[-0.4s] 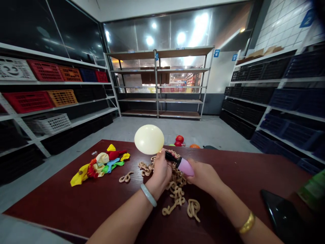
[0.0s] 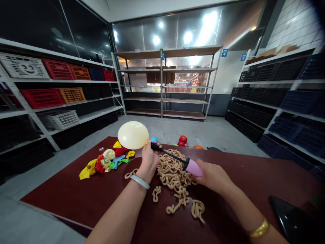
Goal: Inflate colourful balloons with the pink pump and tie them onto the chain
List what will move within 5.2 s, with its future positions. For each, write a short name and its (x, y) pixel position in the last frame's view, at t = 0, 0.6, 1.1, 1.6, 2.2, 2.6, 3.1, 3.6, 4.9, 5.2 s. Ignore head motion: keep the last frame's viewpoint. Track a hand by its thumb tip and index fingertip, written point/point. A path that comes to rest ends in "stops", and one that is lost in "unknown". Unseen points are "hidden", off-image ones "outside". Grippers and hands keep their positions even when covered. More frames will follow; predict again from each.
pale yellow balloon: (133, 135) (151, 136) (134, 136) (147, 134) (151, 137) (139, 134) (142, 134) (134, 132) (122, 133) (140, 133)
left hand: (152, 140)/(152, 142) (169, 145)/(170, 147) (158, 141)/(158, 143) (164, 144)/(164, 147) (170, 148)/(171, 151) (162, 143)/(162, 145) (165, 145)/(165, 148) (159, 141)/(159, 144) (149, 137)/(150, 141) (165, 145)/(165, 147)
right hand: (196, 176)/(196, 168) (189, 172)/(194, 164) (196, 170)/(199, 162) (191, 173)/(195, 166) (194, 173)/(196, 167) (192, 172)/(195, 167) (193, 174)/(195, 168) (191, 173)/(194, 166) (194, 173)/(197, 167) (192, 174)/(195, 167)

